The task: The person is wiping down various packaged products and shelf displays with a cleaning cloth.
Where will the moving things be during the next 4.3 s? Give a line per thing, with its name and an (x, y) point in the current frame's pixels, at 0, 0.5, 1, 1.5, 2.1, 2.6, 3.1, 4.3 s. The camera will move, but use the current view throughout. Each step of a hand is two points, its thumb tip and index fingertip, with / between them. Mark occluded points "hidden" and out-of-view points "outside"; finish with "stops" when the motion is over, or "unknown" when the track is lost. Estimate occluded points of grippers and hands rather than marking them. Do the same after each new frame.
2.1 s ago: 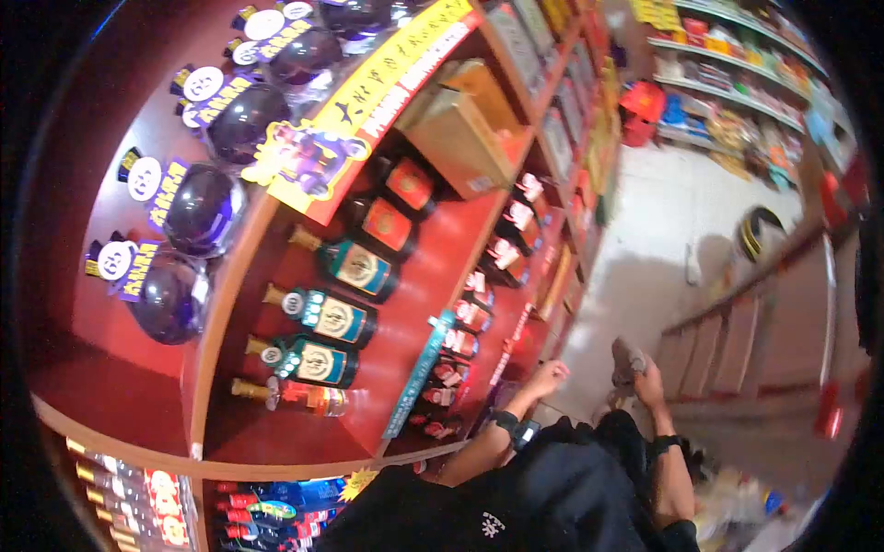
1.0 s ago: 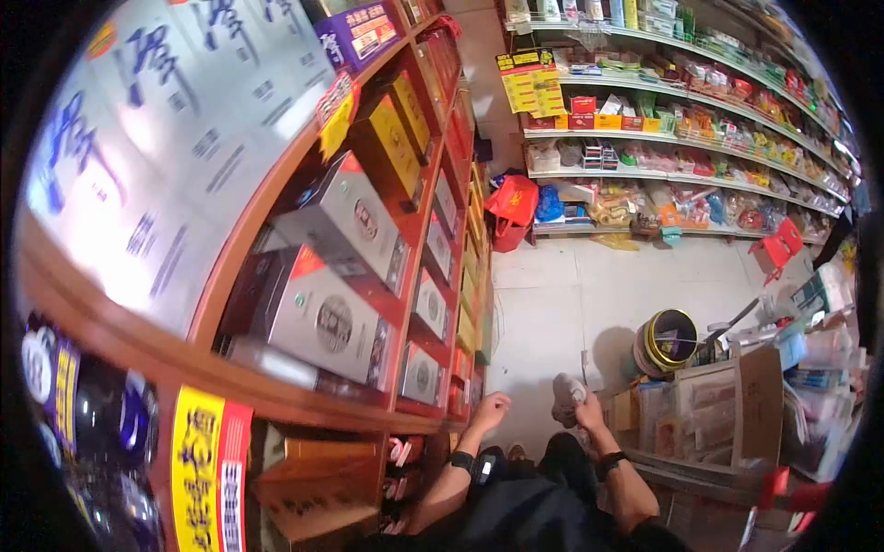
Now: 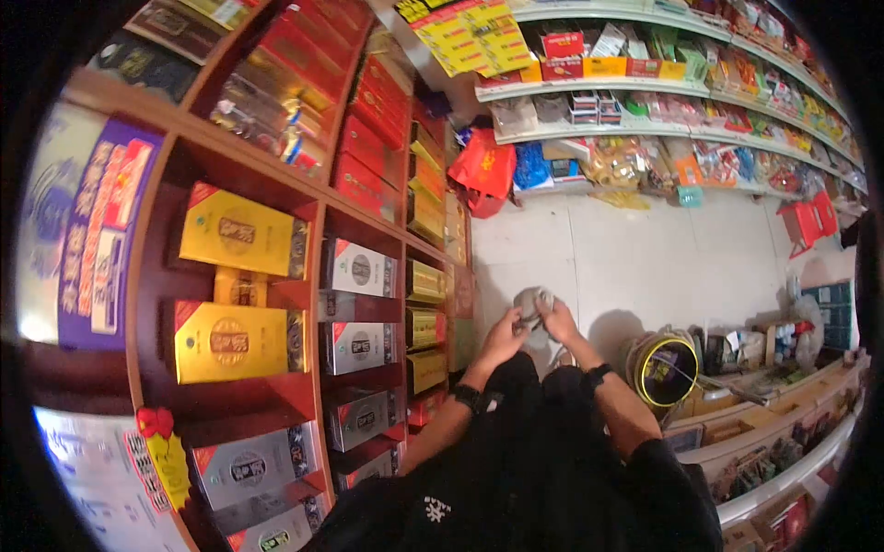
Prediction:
gray cleaning cloth: (532, 305) (645, 232) (658, 210) (583, 134) (470, 50) (414, 13) (401, 9) (414, 21)
yellow and black 901 glue display card: (467, 32) (467, 32) (467, 32) (467, 32) (464, 23) (481, 21) (472, 19) (474, 28)
left hand: (527, 324)/(520, 304) (498, 229)/(502, 224) (489, 163)/(483, 151) (441, 56)/(410, 42) (406, 11)/(409, 16) (409, 16)/(414, 9) (393, 11)/(407, 7) (403, 12)/(407, 12)
right hand: (536, 297)/(536, 297) (658, 223)/(653, 224) (675, 197)/(670, 207) (582, 112)/(585, 120) (466, 44)/(470, 35) (415, 13)/(419, 4) (412, 10)/outside (426, 32)/(412, 15)

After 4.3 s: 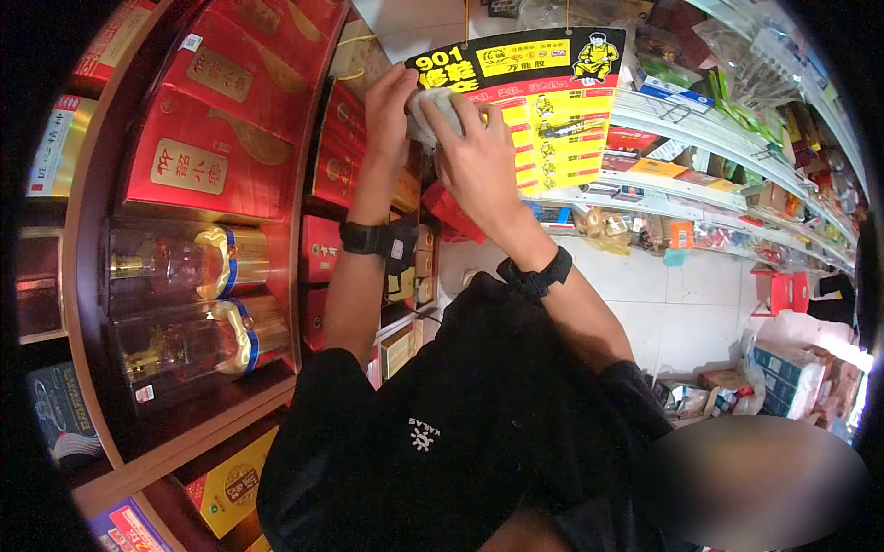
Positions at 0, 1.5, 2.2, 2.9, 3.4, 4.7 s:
gray cleaning cloth: (431, 113) (431, 82) (498, 60) (579, 77) (600, 61) (531, 100)
yellow and black 901 glue display card: (525, 113) (522, 118) (497, 107) (499, 101) (503, 101) (490, 100)
left hand: (409, 69)/(416, 64) (398, 63)/(408, 63) (402, 55)/(411, 58) (404, 53)/(412, 60) (406, 53)/(411, 66) (392, 54)/(400, 53)
right hand: (452, 142)/(430, 100) (460, 104)/(437, 63) (500, 88)/(488, 45) (577, 88)/(575, 43) (621, 68)/(623, 28) (548, 123)/(535, 79)

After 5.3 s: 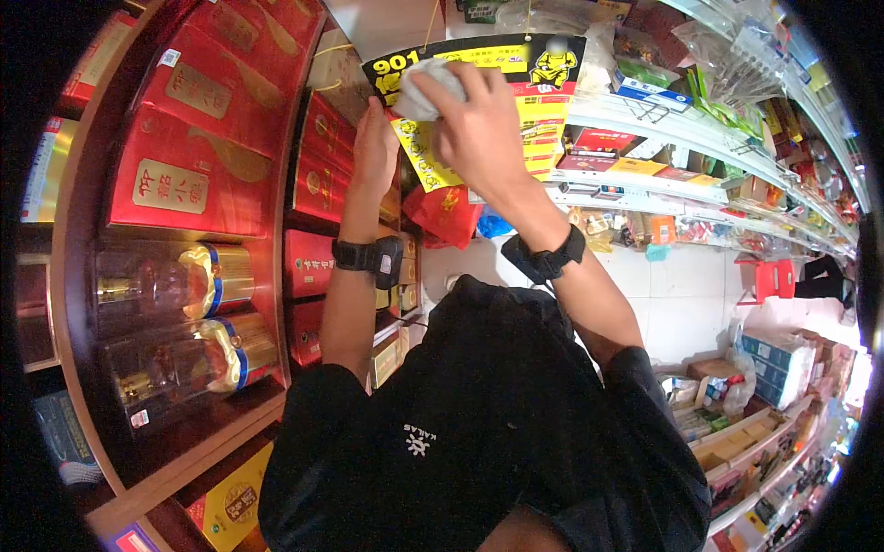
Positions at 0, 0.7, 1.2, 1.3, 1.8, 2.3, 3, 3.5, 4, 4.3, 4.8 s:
gray cleaning cloth: (424, 91) (417, 148) (430, 176) (431, 174) (443, 181) (475, 196) (461, 155) (488, 211) (476, 134) (484, 176) (534, 149)
yellow and black 901 glue display card: (479, 108) (484, 116) (483, 117) (488, 117) (487, 124) (490, 119) (495, 120) (491, 116) stops
left hand: (378, 95)/(402, 84) (380, 88)/(410, 81) (374, 91)/(403, 82) (376, 99)/(412, 89) (409, 129)/(439, 127) (410, 130)/(431, 127) (412, 113)/(434, 103) (409, 108)/(428, 100) (410, 111)/(428, 104) (409, 108)/(428, 106) (417, 109)/(426, 103)
right hand: (448, 113)/(418, 76) (437, 165)/(412, 132) (449, 192)/(428, 165) (451, 194)/(429, 164) (458, 199)/(435, 167) (488, 218)/(470, 181) (477, 178)/(458, 144) (503, 224)/(481, 197) (492, 154)/(485, 114) (497, 197)/(489, 158) (543, 171)/(532, 126)

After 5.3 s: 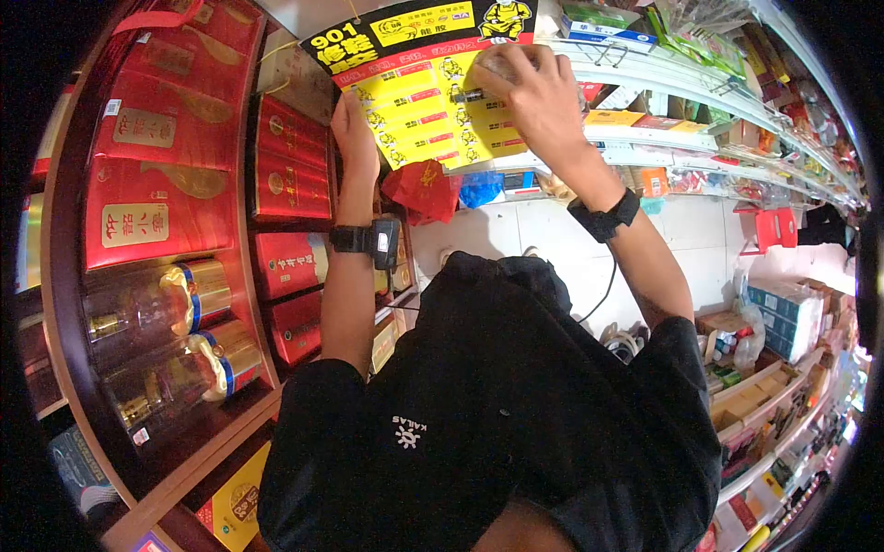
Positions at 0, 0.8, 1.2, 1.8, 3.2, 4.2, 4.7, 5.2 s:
gray cleaning cloth: (490, 73) (497, 101) (547, 104) (478, 104) (500, 129) (526, 138) (587, 258) (551, 373)
yellow and black 901 glue display card: (435, 80) (435, 78) (435, 74) (440, 76) (425, 73) (412, 74) (404, 84) (373, 62)
left hand: (348, 90)/(368, 84) (349, 86)/(368, 82) (350, 88)/(370, 85) (352, 89)/(375, 86) (355, 91)/(372, 85) (357, 100)/(371, 96) (369, 105)/(365, 101) (419, 208)/(403, 223)
right hand: (511, 88)/(483, 67) (519, 122)/(486, 105) (546, 120)/(527, 99) (475, 129)/(453, 106) (505, 147)/(496, 113) (530, 157)/(524, 125) (578, 267)/(583, 251) (569, 371)/(577, 361)

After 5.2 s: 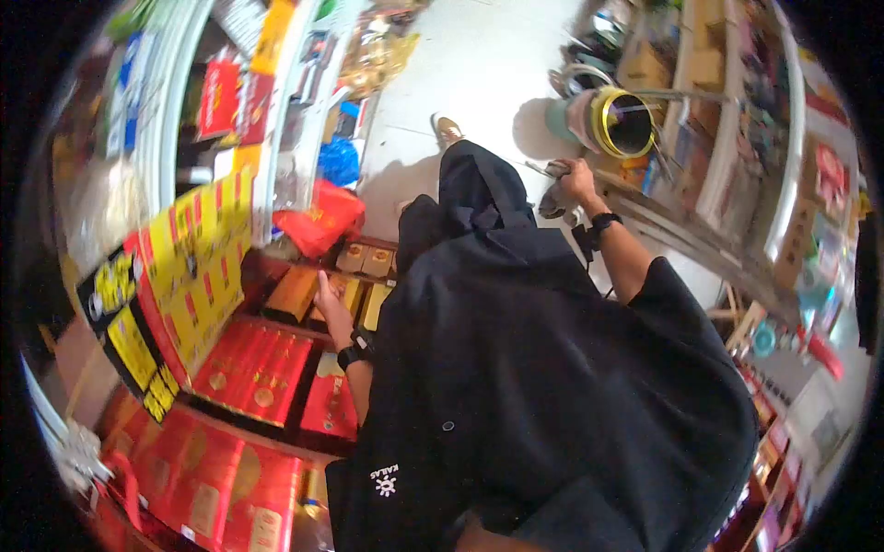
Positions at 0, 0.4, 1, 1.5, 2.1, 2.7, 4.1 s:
gray cleaning cloth: (555, 190) (582, 210) (612, 150) (641, 110) (687, 173) (741, 218) (784, 200)
left hand: (318, 270)/(327, 292) (369, 166)/(373, 162) (387, 86)/(389, 91) outside (746, 88)/(742, 89) (747, 212)/(738, 210) (781, 192)/(773, 191)
right hand: (564, 171)/(558, 155) (592, 196)/(589, 182) (622, 142)/(620, 126) (650, 112)/(646, 97) (700, 195)/(707, 203) (746, 229)/(741, 234) (790, 202)/(793, 213)

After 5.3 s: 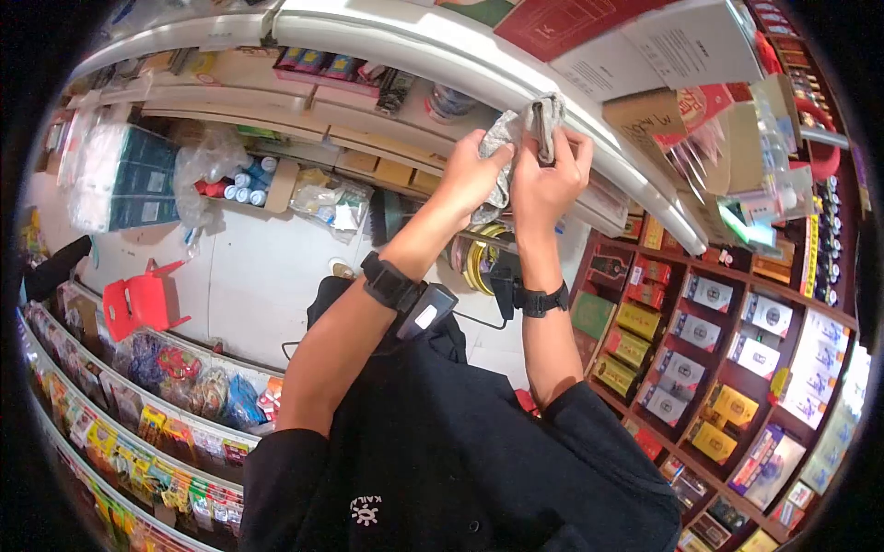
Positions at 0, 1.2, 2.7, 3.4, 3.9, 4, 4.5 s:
gray cleaning cloth: (519, 138) (280, 62) (147, 63) hidden hidden hidden hidden
left hand: (514, 144)/(510, 139) (279, 76)/(301, 65) (143, 67)/(158, 64) (87, 85)/(98, 76) unknown
right hand: (530, 133)/(545, 120) (279, 58)/(281, 28) (143, 56)/(148, 44) unknown

